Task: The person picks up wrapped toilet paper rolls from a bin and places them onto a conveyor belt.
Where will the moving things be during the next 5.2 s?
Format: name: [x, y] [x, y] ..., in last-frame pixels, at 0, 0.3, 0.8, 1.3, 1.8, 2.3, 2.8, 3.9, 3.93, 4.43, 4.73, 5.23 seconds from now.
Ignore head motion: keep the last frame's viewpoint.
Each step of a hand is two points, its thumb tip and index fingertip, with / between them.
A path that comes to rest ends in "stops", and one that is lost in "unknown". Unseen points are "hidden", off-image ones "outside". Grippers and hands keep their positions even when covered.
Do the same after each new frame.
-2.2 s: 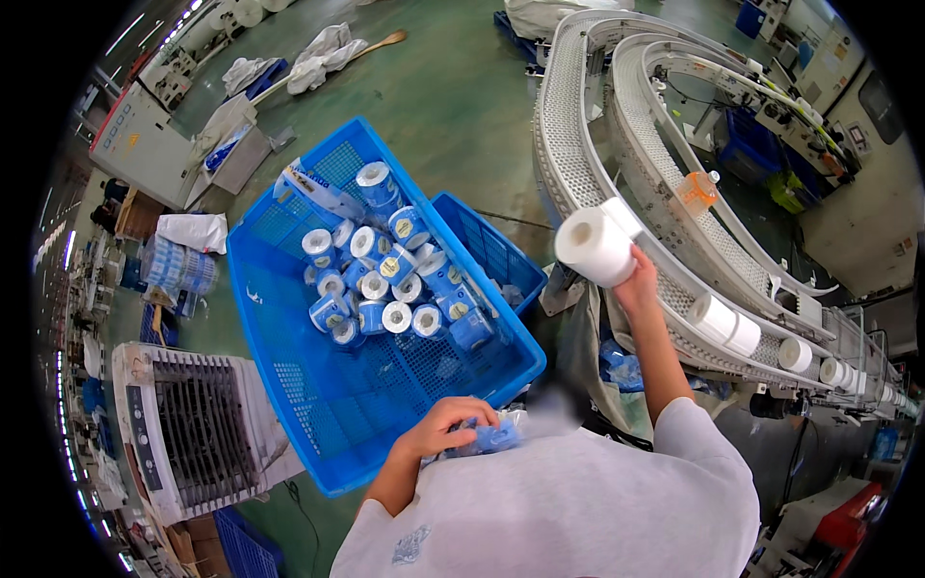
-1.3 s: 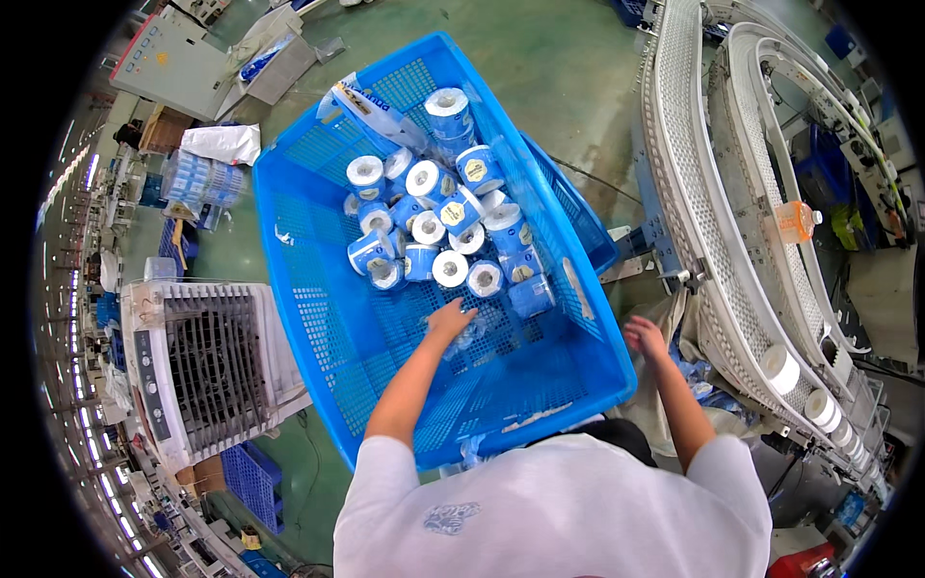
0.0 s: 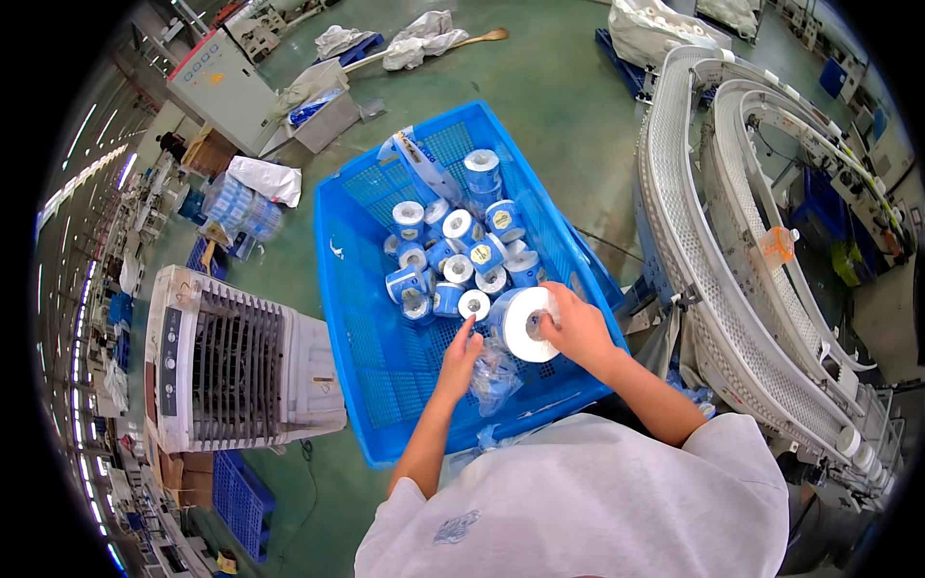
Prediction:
toilet paper roll: [525, 324] [516, 311] [526, 316] [534, 348] [528, 338] [500, 356] [549, 350] [642, 334] [657, 323] [759, 355] [750, 346] [793, 393]
bunch of crumpled blue plastic wrappers: [494, 379] [514, 385] [525, 391] [508, 409] [515, 395] [531, 417] [511, 388] [553, 380] [556, 371] [508, 336] [442, 333] [464, 352]
left hand: [489, 339]/[479, 322] [522, 334]/[484, 305] [523, 363]/[492, 315] [485, 374]/[502, 328] [523, 361]/[490, 317] [504, 362]/[501, 333] [509, 356]/[506, 334] [547, 358]/[546, 342] [544, 357]/[543, 344] [490, 349]/[487, 338] [426, 335]/[422, 320] [474, 337]/[464, 325]
right hand: [546, 320]/[546, 288] [543, 334]/[541, 295] [547, 341]/[547, 302] [564, 331]/[558, 307] [576, 331]/[568, 310] [596, 299]/[584, 293] [596, 327]/[584, 280] [660, 314]/[643, 286] [678, 306]/[660, 280] [752, 363]/[745, 338] [752, 355]/[759, 337] [711, 412]/[716, 397]

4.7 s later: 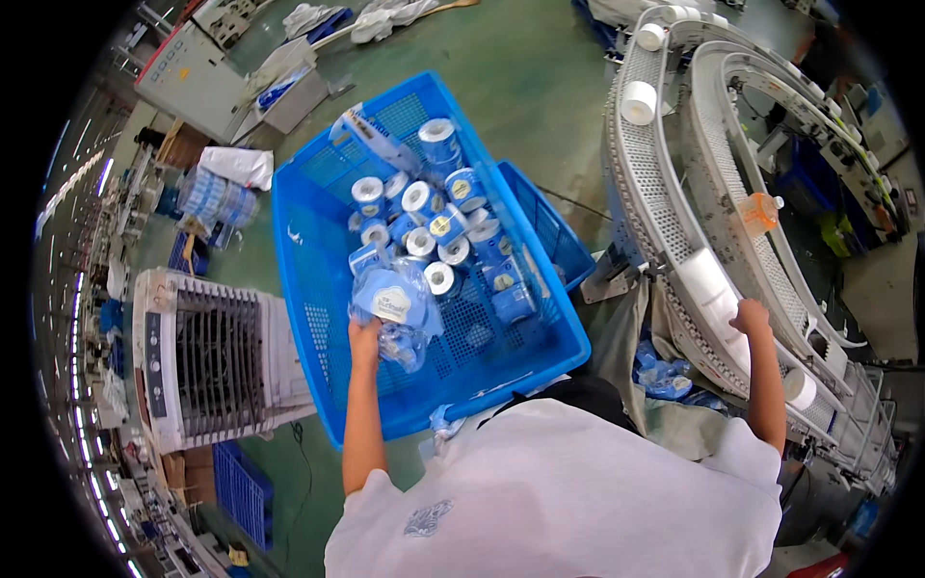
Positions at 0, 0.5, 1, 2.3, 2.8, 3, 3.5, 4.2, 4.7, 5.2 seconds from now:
toilet paper roll: [727, 318] [774, 372] hidden hidden hidden hidden hidden hidden hidden hidden
toilet paper roll: [439, 277] [439, 277] [434, 276] [408, 329] [396, 349] [390, 321] [386, 326] [441, 389] [582, 281] [697, 267]
bunch of crumpled blue plastic wrappers: [396, 314] [430, 327] [461, 304] [474, 365] [472, 364] [478, 346] [455, 383] [483, 413] [455, 371] [453, 362]
left hand: [379, 317]/[376, 303] [439, 311]/[430, 299] [447, 288]/[440, 279] [456, 333]/[413, 304] [435, 333]/[408, 305] [429, 323]/[403, 298] [400, 339]/[423, 314] [442, 370]/[466, 331] [409, 349]/[430, 341] [400, 332]/[422, 332]
right hand: [731, 326]/[739, 307] [685, 387]/[691, 371] [704, 420]/[711, 410] [471, 299]/[467, 263] [473, 301]/[463, 290] [495, 272]/[482, 265] [486, 296]/[486, 259] [512, 404]/[459, 382] [652, 238]/[627, 218] [720, 267]/[725, 265]

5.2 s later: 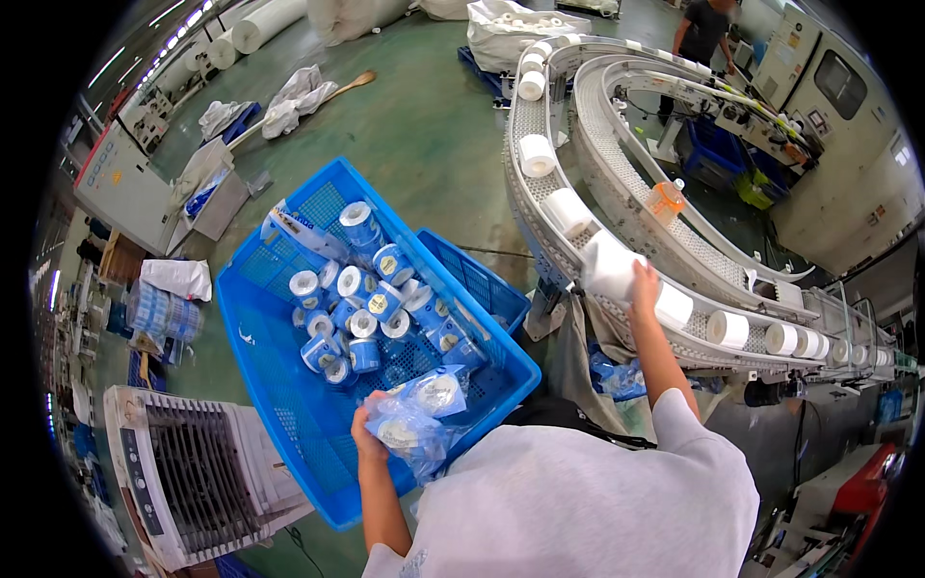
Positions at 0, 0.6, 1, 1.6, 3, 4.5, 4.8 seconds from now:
toilet paper roll: [613, 269] [671, 307] [724, 316] [724, 316] hidden hidden hidden
toilet paper roll: hidden hidden hidden hidden [403, 315] [407, 369] [397, 363]
bunch of crumpled blue plastic wrappers: [419, 419] [422, 378] [565, 368] [597, 374] hidden hidden hidden
torn blue plastic wrapper: hidden hidden hidden hidden [392, 326] [442, 323] [454, 318]
left hand: [363, 403]/[383, 399] [400, 383]/[384, 388] [536, 360]/[527, 354] [566, 358]/[581, 359] [375, 334]/[389, 321] [386, 388]/[385, 368] [382, 380]/[381, 364]
right hand: [638, 262]/[642, 258] [683, 300]/[693, 303] [586, 367]/[586, 304] [607, 355]/[595, 358] [518, 331]/[515, 311] [474, 273]/[461, 268] [480, 283]/[469, 277]

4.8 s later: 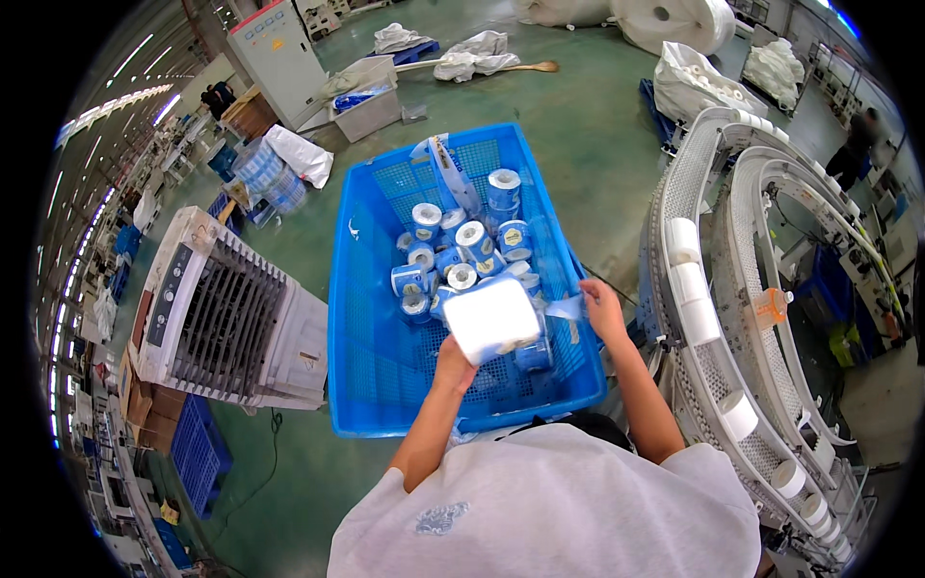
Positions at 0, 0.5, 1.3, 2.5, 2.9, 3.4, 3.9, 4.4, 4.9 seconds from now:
toilet paper roll: [491, 319] [487, 328] [624, 303] [602, 322] [617, 328] [601, 363] [612, 336] [717, 348] [718, 395]
torn blue plastic wrapper: [561, 309] [586, 295] [509, 358] [500, 289] [554, 322] [550, 291] [547, 308] [549, 357] [549, 357]
left hand: [471, 326]/[476, 313] [472, 325]/[468, 301] [495, 330]/[500, 306] [474, 238]/[476, 252] [556, 304]/[542, 320] [543, 257]/[533, 263] [551, 285]/[539, 280] [492, 334]/[488, 336] [482, 332]/[484, 328]
right hand: [596, 292]/[590, 282] [519, 343]/[529, 290] [648, 286]/[616, 275] [639, 298]/[619, 298] [655, 305]/[629, 294] [640, 323]/[606, 309] [644, 314]/[622, 306] [737, 356]/[741, 351] [729, 404]/[739, 400]

